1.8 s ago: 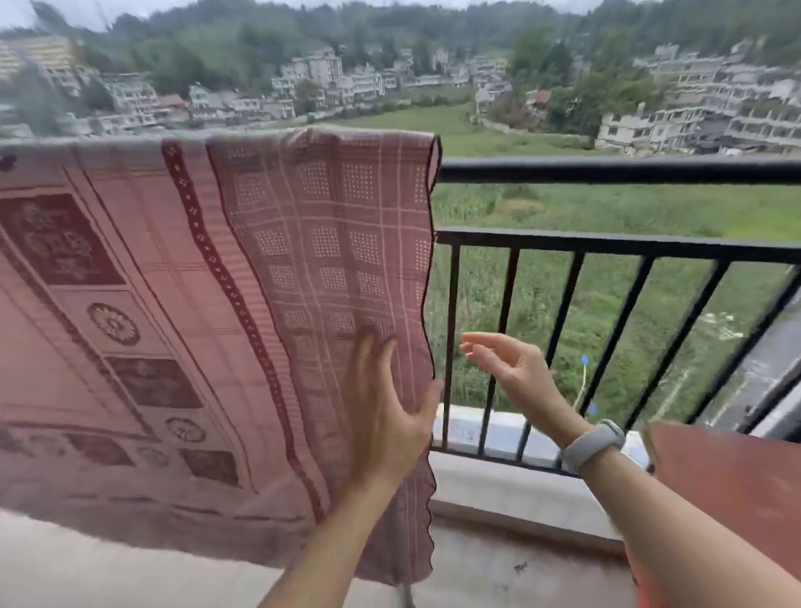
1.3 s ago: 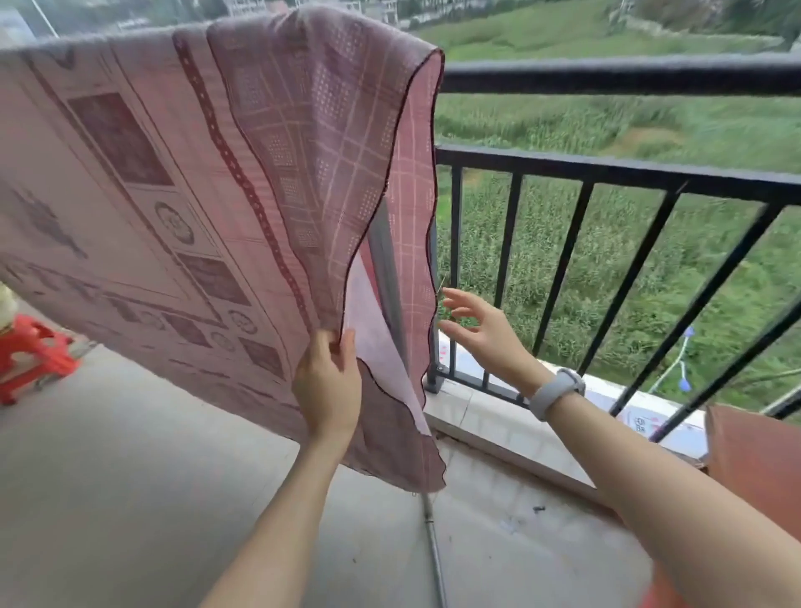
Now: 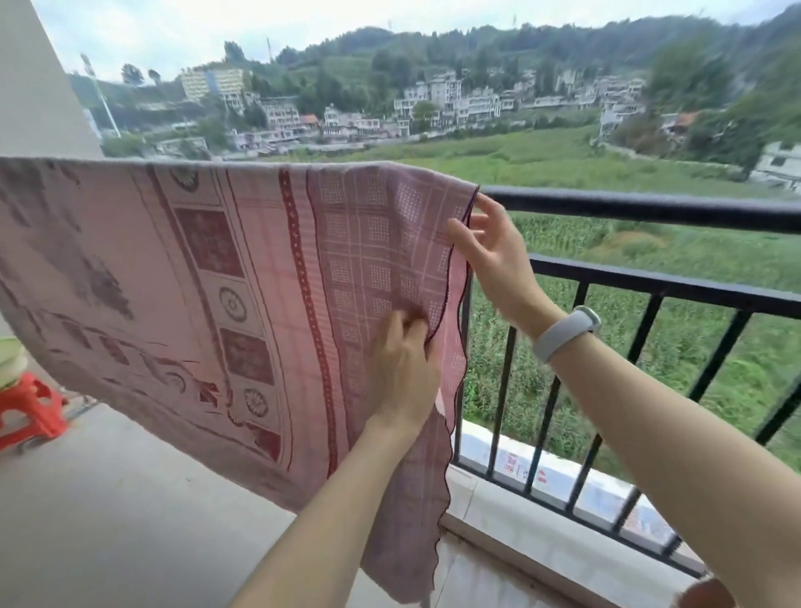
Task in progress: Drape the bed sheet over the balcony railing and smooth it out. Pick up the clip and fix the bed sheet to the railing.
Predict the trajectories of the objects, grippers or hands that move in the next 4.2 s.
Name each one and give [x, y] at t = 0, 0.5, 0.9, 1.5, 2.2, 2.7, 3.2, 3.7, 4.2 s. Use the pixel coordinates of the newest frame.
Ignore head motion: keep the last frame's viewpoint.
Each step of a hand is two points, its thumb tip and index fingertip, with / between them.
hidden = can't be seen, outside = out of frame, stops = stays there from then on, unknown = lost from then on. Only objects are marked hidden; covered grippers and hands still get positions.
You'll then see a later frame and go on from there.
pink patterned bed sheet: [238, 320] [407, 519] [407, 519] [407, 519] [407, 519] [407, 519] [285, 300] [247, 295] [248, 301]
pale grey plastic clip: hidden hidden outside outside outside [522, 535] [511, 385] [480, 302] [486, 304]
left hand: [435, 331]/[427, 338] [501, 439]/[491, 394] outside outside outside [505, 544]/[515, 542] [489, 366]/[442, 356] [436, 367]/[437, 370] [445, 328]/[432, 337]
right hand: [448, 222]/[460, 201] [552, 392]/[548, 368] outside outside outside [532, 549]/[533, 532] [510, 409]/[510, 403] [482, 316]/[454, 330] [477, 320]/[460, 349]

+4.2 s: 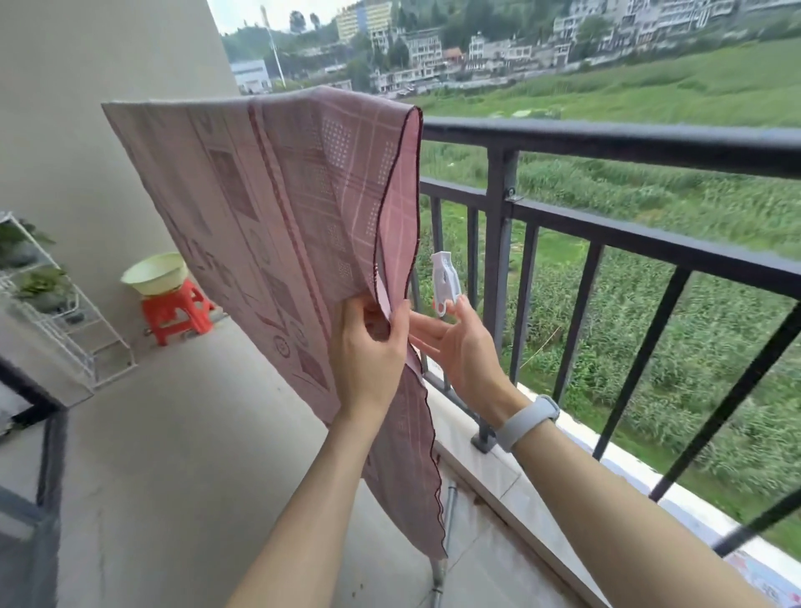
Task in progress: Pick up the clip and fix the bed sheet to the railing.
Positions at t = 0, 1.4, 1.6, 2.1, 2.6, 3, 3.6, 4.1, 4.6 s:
pink patterned bed sheet: [275, 244] [269, 258] [260, 232] [273, 252] [279, 248] [278, 247] [278, 245] [354, 382] [354, 382]
pale grey plastic clip: [444, 281] [461, 333] [468, 362] [444, 374] [448, 382] [451, 389] [437, 361] [422, 361] [422, 361]
left hand: [402, 302]/[384, 311] [365, 341]/[358, 353] [280, 362]/[278, 351] [404, 355]/[393, 367] [443, 325]/[390, 318] [401, 303]/[387, 338] [418, 303]/[387, 342] [427, 453]/[429, 430] outside
right hand: [456, 297]/[415, 331] [480, 335]/[459, 329] [487, 354]/[467, 353] [429, 362]/[432, 369] [419, 396]/[429, 404] [455, 379]/[455, 354] [449, 367]/[448, 363] [493, 462]/[504, 433] outside

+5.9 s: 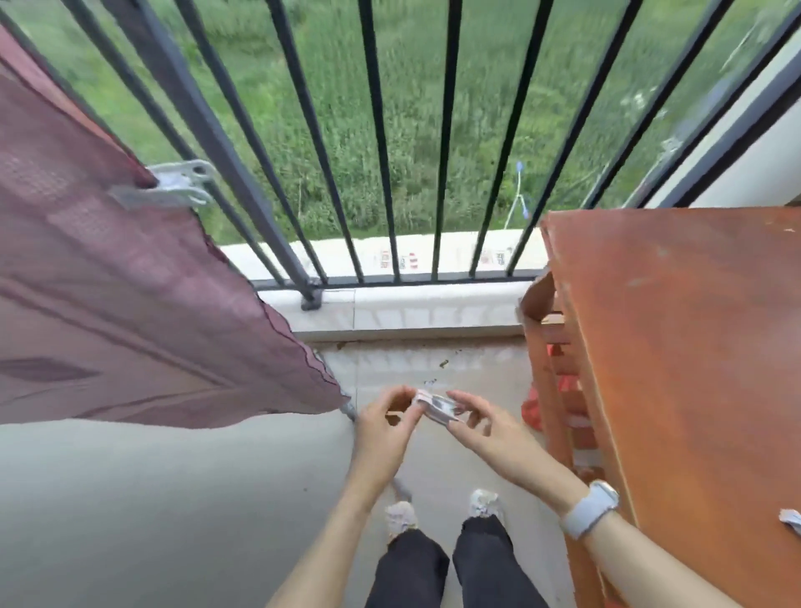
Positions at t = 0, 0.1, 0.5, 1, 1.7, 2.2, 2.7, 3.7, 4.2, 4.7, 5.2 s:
pink patterned bed sheet: [113, 276] [113, 276] outside [28, 217] [6, 201] [21, 175] outside stops
pale grey plastic clip: [438, 406] [395, 405] [327, 300] [282, 280] [313, 311] [299, 325] [297, 324] [297, 324] [297, 324] hidden hidden
pale grey plastic clip: hidden hidden hidden hidden hidden hidden hidden outside [501, 439] outside outside
left hand: [422, 403]/[423, 399] [387, 401]/[389, 396] [295, 313]/[254, 333] [266, 353]/[274, 359] [253, 319]/[268, 349] [262, 308]/[275, 331] [307, 372]/[291, 361] [641, 555]/[660, 519] [404, 462]/[401, 440] outside outside
right hand: [448, 418]/[443, 387] [416, 415]/[413, 392] [340, 310]/[335, 292] [292, 305]/[289, 306] [318, 323]/[322, 325] [316, 329]/[323, 329] [341, 343]/[338, 321] outside [480, 426]/[487, 405] outside outside

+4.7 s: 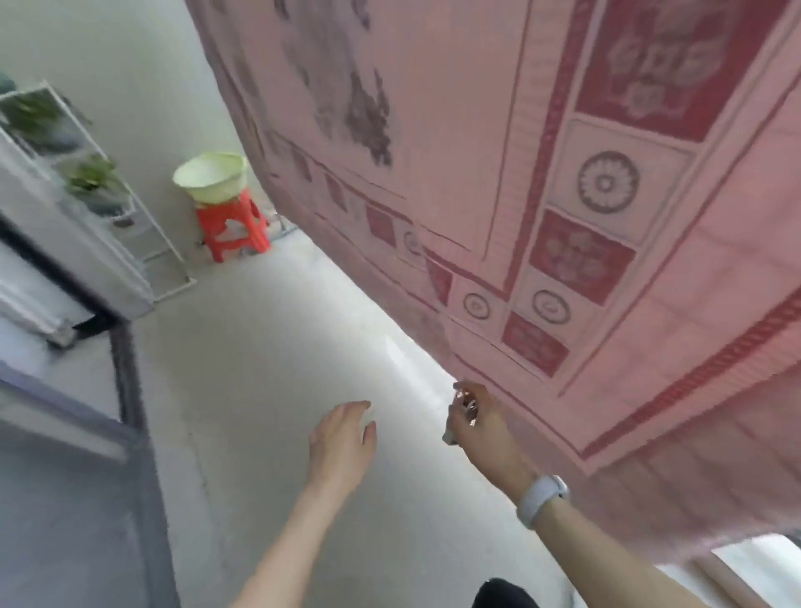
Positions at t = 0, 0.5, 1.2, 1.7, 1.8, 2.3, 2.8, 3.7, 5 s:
pink patterned bed sheet: [538, 213] [538, 213] [538, 213] [538, 213] [538, 213] [226, 6] [197, 4] outside outside
pale grey plastic clip: [461, 414] [306, 156] [187, 61] [194, 29] [197, 26] [208, 30] [190, 17] outside outside
left hand: [367, 424]/[362, 411] [235, 171]/[230, 165] [135, 81]/[132, 75] [168, 38]/[169, 35] [177, 33]/[179, 31] [204, 20]/[200, 19] [190, 11]/[190, 15] outside outside
right hand: [456, 403]/[451, 392] [302, 153]/[303, 151] [180, 62]/[187, 57] [187, 30]/[192, 26] [190, 25]/[196, 22] [203, 30]/[209, 24] [188, 18]/[191, 11] outside outside

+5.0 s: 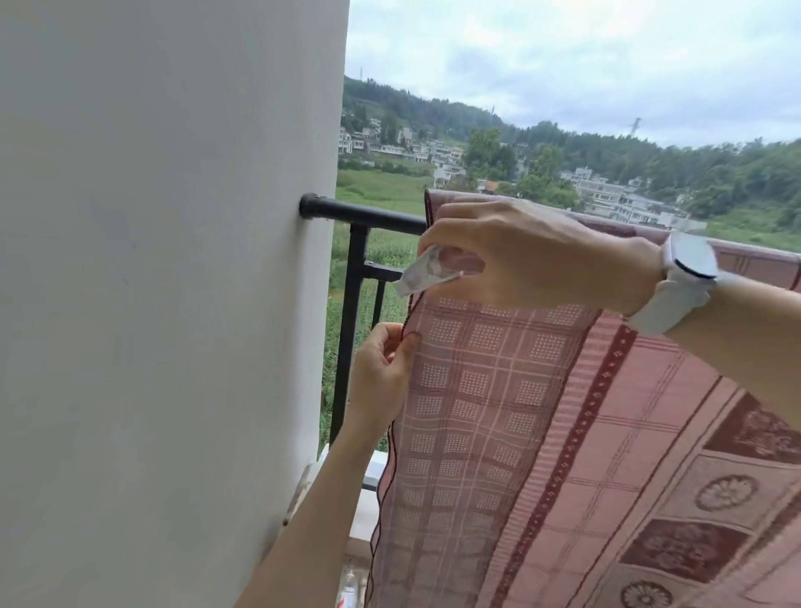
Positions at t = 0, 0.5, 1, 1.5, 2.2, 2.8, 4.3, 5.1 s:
pink patterned bed sheet: [601, 426] [599, 433] [345, 342] stops
pale grey plastic clip: [425, 271] [415, 317] [410, 309] stops
left hand: [417, 330]/[420, 334] [405, 337]/[412, 334] [441, 396]/[416, 365] outside outside outside outside outside
right hand: [423, 285]/[412, 245] [401, 297]/[419, 275] [538, 363]/[522, 337] outside unknown

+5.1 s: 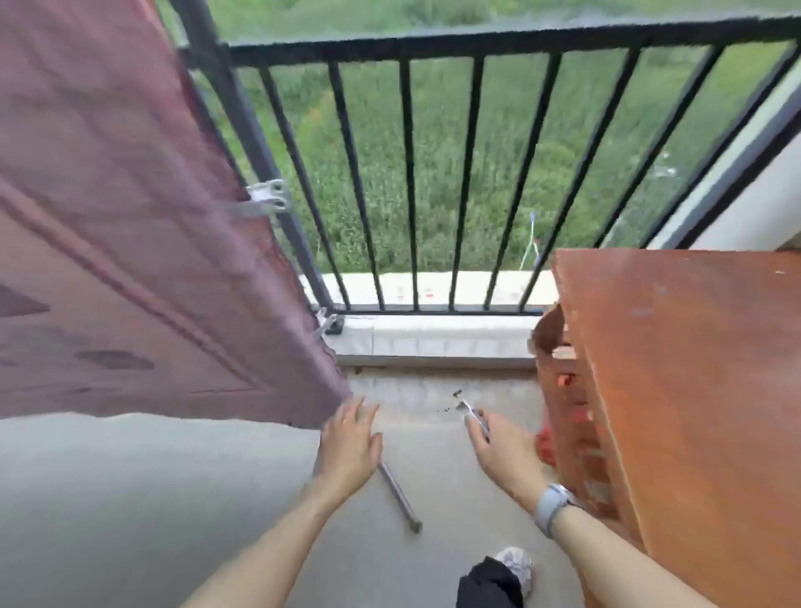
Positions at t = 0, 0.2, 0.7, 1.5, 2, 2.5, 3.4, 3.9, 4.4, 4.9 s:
pink patterned bed sheet: [138, 251] [138, 251] [138, 251] [138, 251] [138, 251] [138, 251] outside outside outside outside
pale grey plastic clip: [476, 417] [288, 410] outside outside outside outside outside outside outside outside
left hand: [369, 436]/[367, 412] [161, 484]/[160, 446] outside outside outside outside outside outside outside outside
right hand: [460, 417]/[465, 429] [257, 424]/[275, 416] outside outside outside outside outside outside outside outside

